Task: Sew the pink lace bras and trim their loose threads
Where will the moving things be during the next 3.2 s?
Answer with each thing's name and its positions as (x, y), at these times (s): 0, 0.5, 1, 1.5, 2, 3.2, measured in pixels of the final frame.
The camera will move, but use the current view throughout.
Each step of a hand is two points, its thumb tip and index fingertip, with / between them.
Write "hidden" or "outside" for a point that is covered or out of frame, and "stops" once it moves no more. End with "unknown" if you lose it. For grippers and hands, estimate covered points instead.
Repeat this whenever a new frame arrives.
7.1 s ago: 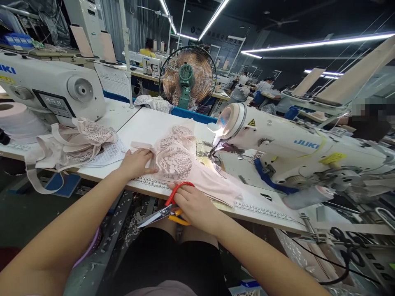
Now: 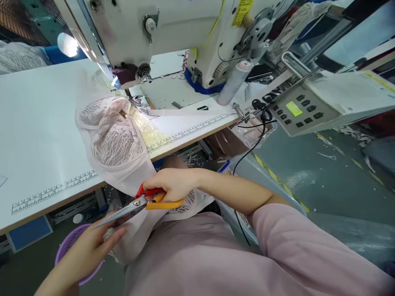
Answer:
scissors with red and orange handles: (141, 202) (130, 198) (125, 203) (128, 209) (182, 220) (171, 211)
right hand: (154, 206)/(153, 200) (149, 205)/(152, 193) (145, 206)/(149, 195) (150, 206)/(146, 201) (184, 252)/(193, 226) (166, 235)/(181, 216)

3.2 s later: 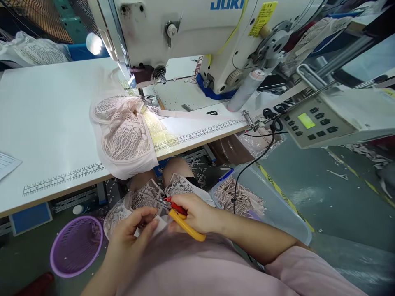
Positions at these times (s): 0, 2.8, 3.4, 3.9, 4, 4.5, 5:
scissors with red and orange handles: (173, 210) (172, 217) (187, 214) (191, 197) (183, 201) (164, 204) (167, 217)
pink lace bra: (154, 210) (148, 215) (154, 218) (165, 218) (164, 224) (158, 231) (159, 226)
left hand: (156, 222)/(155, 217) (109, 233)/(105, 225) (124, 222)/(113, 199) (152, 212)/(144, 189) (156, 213)/(150, 191) (152, 212)/(139, 188) (158, 210)/(165, 218)
right hand: (166, 233)/(182, 216) (183, 217)/(183, 214) (183, 217)/(191, 214) (183, 211)/(188, 197) (178, 217)/(181, 200) (162, 213)/(168, 202) (161, 209)/(168, 210)

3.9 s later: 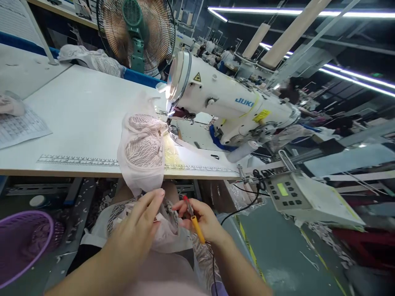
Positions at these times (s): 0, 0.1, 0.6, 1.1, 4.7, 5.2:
scissors with red and orange handles: (192, 215) (191, 213) (181, 208) (186, 217) (197, 153) (197, 153)
pink lace bra: (162, 229) (164, 231) (157, 235) (156, 234) (133, 217) (157, 216)
left hand: (154, 217)/(163, 192) (158, 220)/(168, 195) (154, 217)/(159, 190) (158, 218)/(158, 230) unknown
right hand: (177, 228)/(182, 219) (176, 230)/(179, 217) (163, 221)/(171, 213) (166, 217)/(173, 219) (166, 225)/(158, 220) (178, 217)/(176, 212)

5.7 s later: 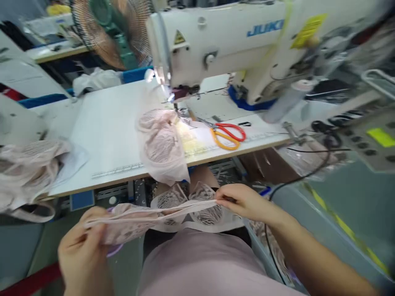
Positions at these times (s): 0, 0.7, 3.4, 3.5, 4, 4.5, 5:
pink lace bra: (173, 214) (154, 223) (186, 202) (188, 198) (195, 195) (181, 205) (185, 222)
left hand: (105, 225)/(104, 228) (128, 208)/(131, 218) unknown
right hand: (215, 201)/(214, 202) (167, 225)/(167, 222) (200, 249)/(204, 244) (199, 248)/(202, 241) (194, 233)/(195, 229) (178, 222)/(174, 203) (186, 208)/(188, 208)

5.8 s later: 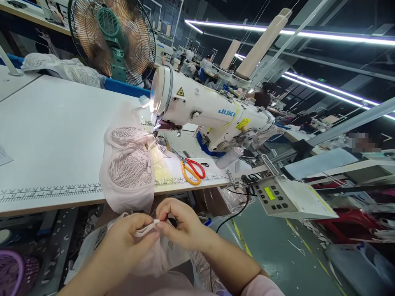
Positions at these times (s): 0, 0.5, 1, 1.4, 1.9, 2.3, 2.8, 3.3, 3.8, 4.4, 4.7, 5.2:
scissors with red and orange handles: (188, 165) (186, 163) (202, 206) (171, 239) (170, 240) (169, 239) (167, 238) (166, 237) (155, 226) (161, 225) (166, 219) (165, 231)
pink lace bra: (151, 251) (158, 243) (144, 256) (139, 260) (138, 263) (139, 262) (139, 259) (142, 246) (141, 247) (144, 247) stops
left hand: (157, 228)/(154, 239) (152, 218)/(141, 233) (152, 228)/(138, 235) (153, 228)/(140, 235) (153, 230)/(142, 235) (151, 228)/(143, 234) (151, 228)/(139, 233) (142, 230)/(131, 242) (144, 227)/(138, 232) (145, 223)/(142, 229) (146, 228)/(150, 227) (153, 227)/(153, 234)
right hand: (159, 226)/(163, 225) (193, 176)/(193, 171) (200, 218)/(188, 206) (177, 271)/(180, 246) (172, 272)/(177, 249) (169, 269)/(177, 249) (162, 254)/(178, 249) (163, 259)/(178, 240) (148, 241)/(164, 231) (151, 232)/(166, 230) (151, 234)/(163, 230) (157, 234)/(170, 232)

